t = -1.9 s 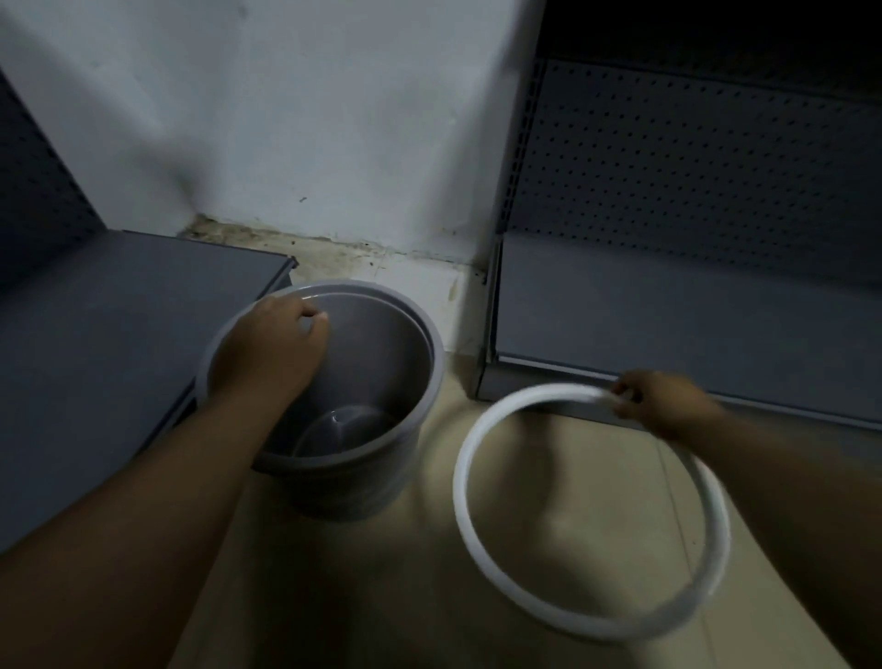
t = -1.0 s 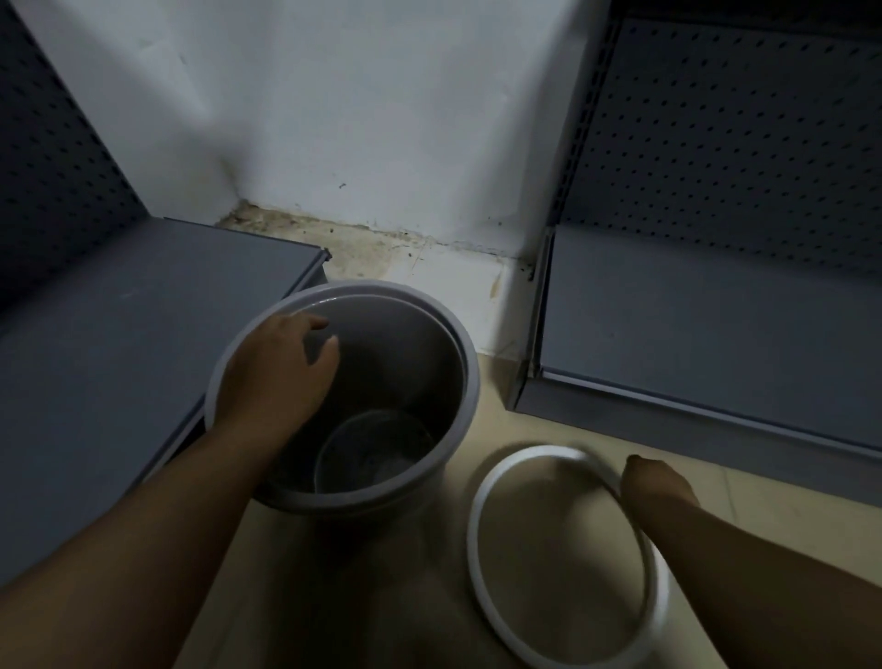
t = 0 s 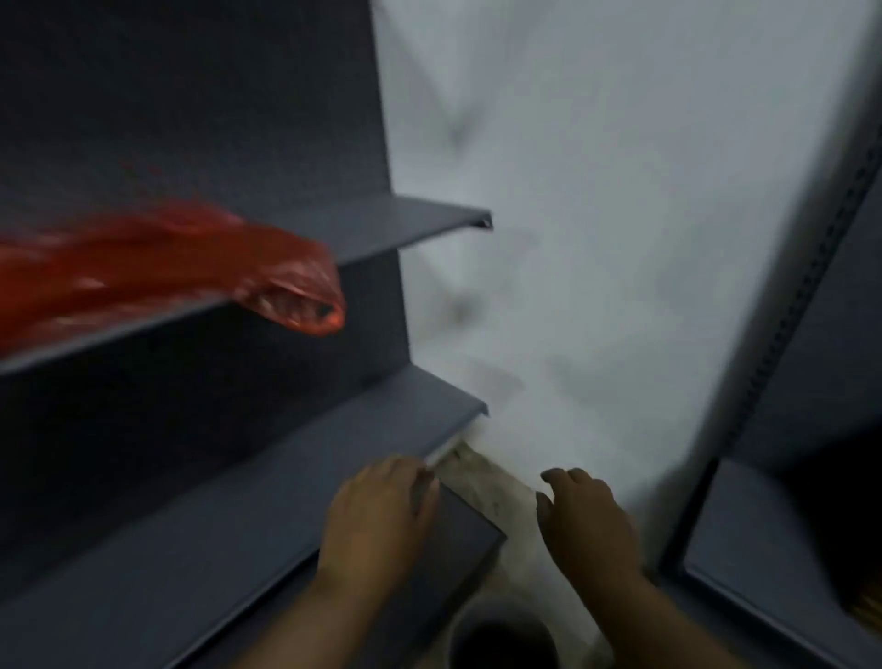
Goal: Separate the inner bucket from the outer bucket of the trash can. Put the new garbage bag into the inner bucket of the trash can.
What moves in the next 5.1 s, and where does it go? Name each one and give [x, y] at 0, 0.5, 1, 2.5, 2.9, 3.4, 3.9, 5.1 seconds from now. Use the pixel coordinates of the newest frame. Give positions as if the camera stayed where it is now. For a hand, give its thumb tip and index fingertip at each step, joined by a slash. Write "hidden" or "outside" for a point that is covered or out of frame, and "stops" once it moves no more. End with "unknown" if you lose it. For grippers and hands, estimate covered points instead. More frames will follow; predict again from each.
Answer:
red plastic garbage bag: [165, 273] [165, 273] [172, 287] [508, 454] [523, 576] [536, 656] outside [507, 656]
left hand: [434, 484]/[420, 481] outside outside [409, 507]/[402, 450] [455, 593]/[437, 532] [461, 617]/[461, 631] [467, 609]/[463, 623] [450, 606]/[442, 602]
right hand: [537, 485]/[538, 469] [148, 286]/[180, 254] [201, 285]/[182, 216] [530, 525]/[542, 520] [536, 622]/[547, 599] [521, 632]/[537, 636] [523, 667]/[550, 617] [522, 623]/[521, 615]

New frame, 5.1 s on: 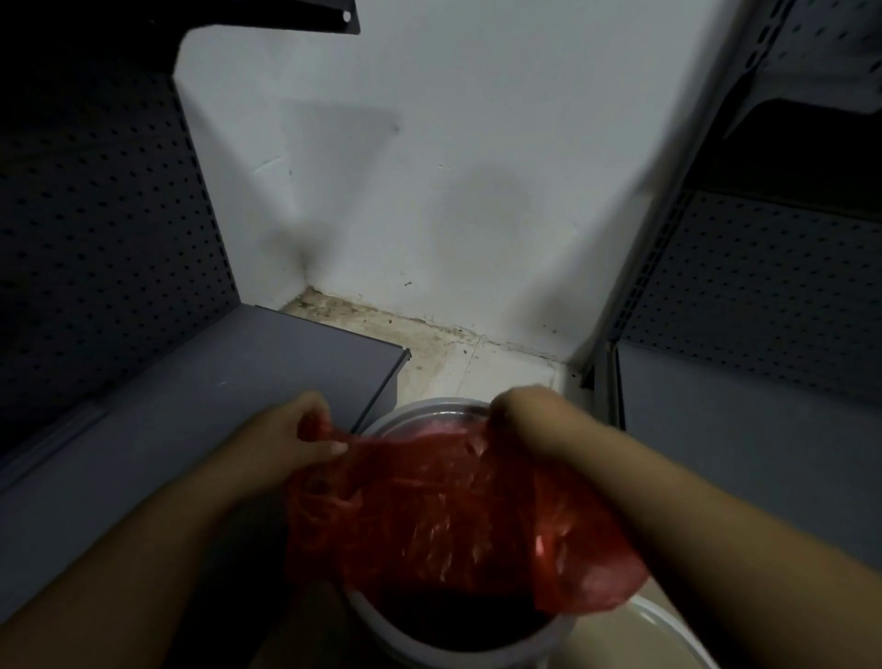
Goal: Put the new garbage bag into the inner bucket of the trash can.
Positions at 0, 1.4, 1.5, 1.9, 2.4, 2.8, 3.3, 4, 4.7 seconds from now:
red plastic garbage bag: [455, 517] [470, 495] [471, 497] [449, 487] [456, 492] [464, 503] [450, 486] [464, 510] [462, 515]
gray plastic bucket: [455, 559] [455, 559] [455, 559] [455, 559] [461, 547] [463, 565] [468, 540] stops
left hand: [348, 441]/[328, 436] [416, 449]/[412, 402] [417, 448]/[412, 398] [415, 436]/[433, 400] [407, 435]/[406, 396] [413, 461]/[410, 406] [396, 478]/[403, 480] [439, 599]/[398, 595] [439, 526]/[404, 444]
right hand: [500, 426]/[489, 419] [551, 432]/[577, 433] [532, 458]/[566, 449] [541, 404]/[541, 401] [505, 419]/[505, 433] [521, 482]/[511, 479] [515, 407]/[521, 374] [533, 581]/[512, 530] [535, 470]/[533, 436]

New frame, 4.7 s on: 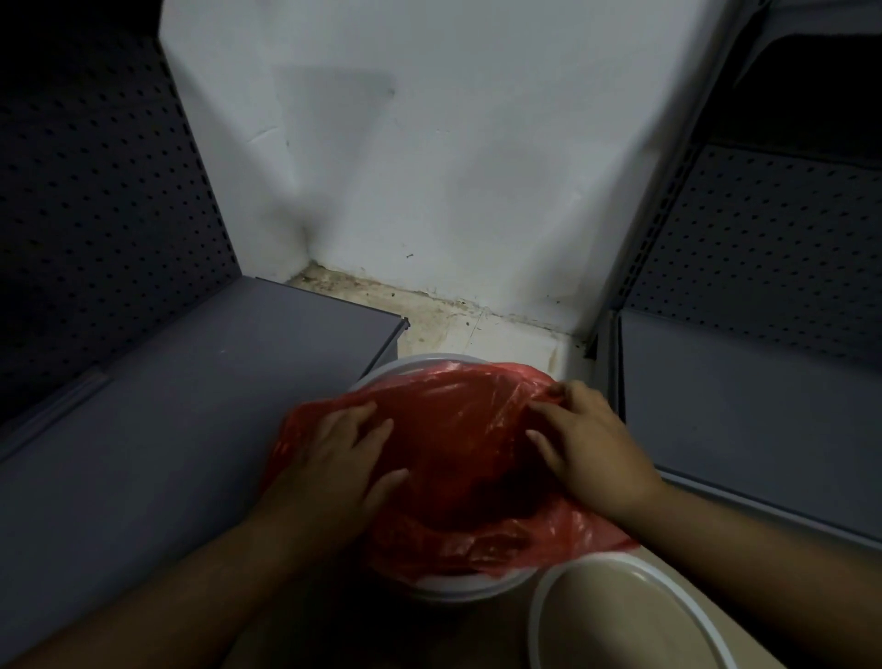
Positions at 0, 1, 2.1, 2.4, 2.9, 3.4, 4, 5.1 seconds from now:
red plastic garbage bag: [448, 469] [443, 431] [452, 442] [449, 460] [451, 464] [444, 476] [449, 473] [443, 464]
left hand: [418, 473]/[393, 403] [361, 391]/[376, 383] [360, 428]/[337, 398] [340, 515]/[316, 426] [411, 493]/[425, 438] [414, 553]/[404, 483] [379, 401]/[362, 371] [394, 357]/[389, 348]
right hand: [522, 427]/[522, 395] [507, 380]/[497, 380] [543, 410]/[539, 378] [539, 480]/[519, 436] [499, 470]/[492, 404] [499, 519]/[496, 447] [513, 392]/[523, 372] [531, 375]/[508, 391]

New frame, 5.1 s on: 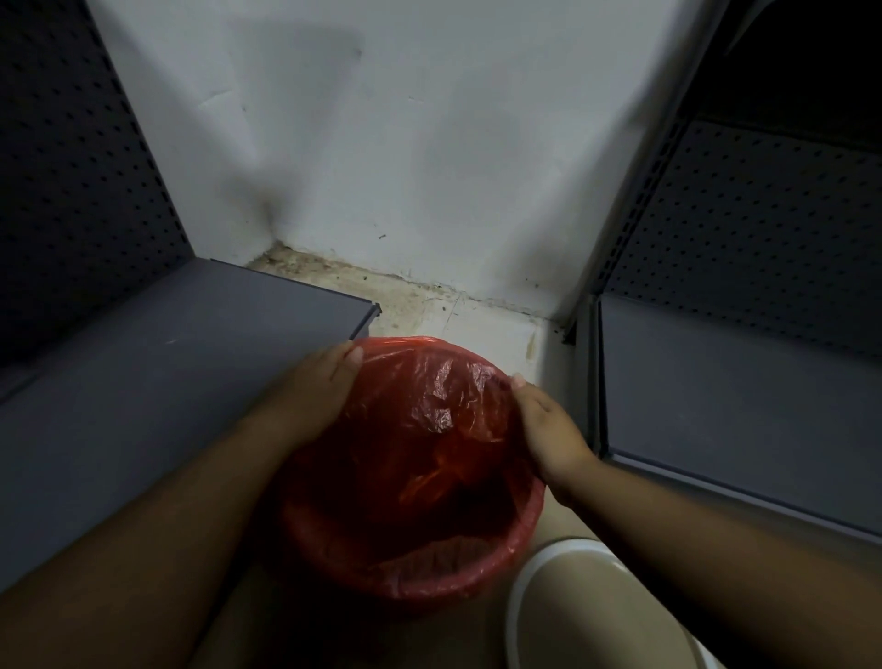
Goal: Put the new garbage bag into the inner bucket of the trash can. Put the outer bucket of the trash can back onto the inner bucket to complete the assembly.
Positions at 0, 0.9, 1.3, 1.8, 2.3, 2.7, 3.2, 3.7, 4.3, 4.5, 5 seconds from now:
white plastic trash can ring: [606, 624] [606, 624] [606, 624] [606, 624] [608, 627] [608, 627] outside [502, 569] [395, 507] [392, 505] [399, 492]
red plastic garbage bag: [413, 469] [404, 484] stops
left hand: [360, 349]/[356, 338] [283, 349]/[314, 353] [274, 366]/[311, 363] [239, 353]/[292, 363] [238, 346]/[282, 349] [248, 344]/[289, 347] [281, 331]/[324, 337] [241, 316]/[299, 327] [286, 368]/[320, 395] [298, 377]/[304, 355] [312, 395]/[319, 367]
right hand: [510, 367]/[486, 384] [512, 366]/[477, 396] [518, 375]/[484, 391] [546, 456]/[543, 474] [525, 586]/[511, 561] [505, 572]/[503, 549] [564, 523]/[537, 513] [547, 350]/[537, 342] [488, 368]/[486, 367] [488, 353]/[472, 372] [476, 371]/[471, 351]

